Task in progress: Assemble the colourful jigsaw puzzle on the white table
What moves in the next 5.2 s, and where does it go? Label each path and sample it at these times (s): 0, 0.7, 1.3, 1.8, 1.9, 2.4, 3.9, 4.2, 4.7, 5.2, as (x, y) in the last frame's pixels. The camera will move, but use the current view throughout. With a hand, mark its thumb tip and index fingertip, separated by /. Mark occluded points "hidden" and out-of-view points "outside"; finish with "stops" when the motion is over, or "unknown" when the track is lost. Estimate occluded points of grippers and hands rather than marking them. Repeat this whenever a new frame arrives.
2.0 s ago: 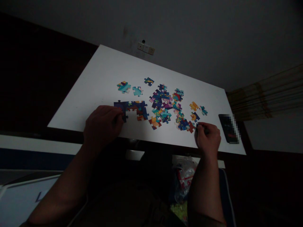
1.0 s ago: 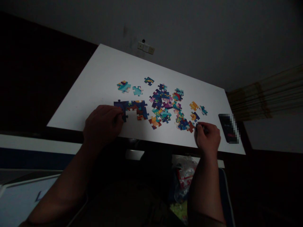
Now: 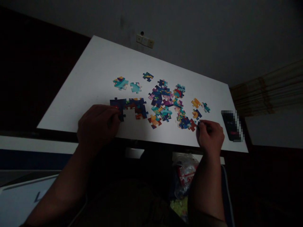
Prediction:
light green and yellow puzzle piece: (180, 118) (180, 118) (180, 118) (180, 118) (180, 118) (180, 118) (180, 118) (180, 118) (179, 118) (168, 123)
blue and purple puzzle piece: (186, 120) (186, 120) (186, 120) (186, 120) (186, 120) (186, 120) (186, 120) (186, 120) (185, 120) (178, 121)
right hand: (201, 125)/(199, 123) (201, 125)/(200, 123) (201, 126)/(200, 124) (201, 125)/(200, 124) (201, 125)/(200, 124) (201, 126)/(200, 124) (202, 126)/(200, 123) (202, 126)/(200, 123) (180, 125)/(184, 118) (176, 118)/(177, 117)

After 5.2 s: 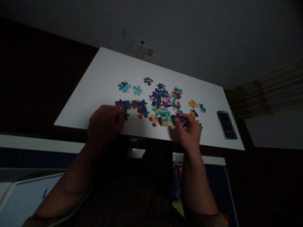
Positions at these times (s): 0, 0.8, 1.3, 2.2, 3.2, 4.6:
light green and yellow puzzle piece: (167, 121) (134, 124) (158, 118) (149, 120) stops
blue and purple puzzle piece: (177, 120) (143, 122) (168, 118) (161, 121) (164, 129) (164, 129)
orange and yellow puzzle piece: (155, 120) hidden hidden hidden hidden (173, 119)
left hand: (120, 115)/(124, 113) (123, 116)/(128, 110) (125, 118)/(131, 108) (122, 114)/(125, 108) stops
right hand: (174, 117)/(175, 116) (141, 120)/(142, 119) (164, 117)/(168, 115) (161, 122)/(160, 118) (168, 123)/(164, 117) (171, 120)/(173, 117)

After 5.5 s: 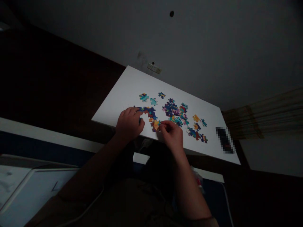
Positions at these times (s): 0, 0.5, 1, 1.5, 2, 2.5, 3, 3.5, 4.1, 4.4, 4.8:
left hand: (141, 119)/(144, 114) (141, 118)/(143, 114) (140, 119)/(144, 112) (151, 121)/(152, 111) (151, 122)/(152, 112) (150, 122)/(151, 115) (149, 122)/(152, 117) (150, 123)/(152, 118) (149, 125)/(154, 124) stops
right hand: (161, 124)/(159, 124) (158, 123)/(155, 123) (158, 124)/(157, 123) (160, 128)/(156, 122) (155, 132)/(150, 125) (155, 131)/(150, 125) (156, 132)/(151, 126) (156, 131)/(151, 125) (166, 109)/(169, 108) (167, 110)/(169, 106) (164, 108)/(162, 106)

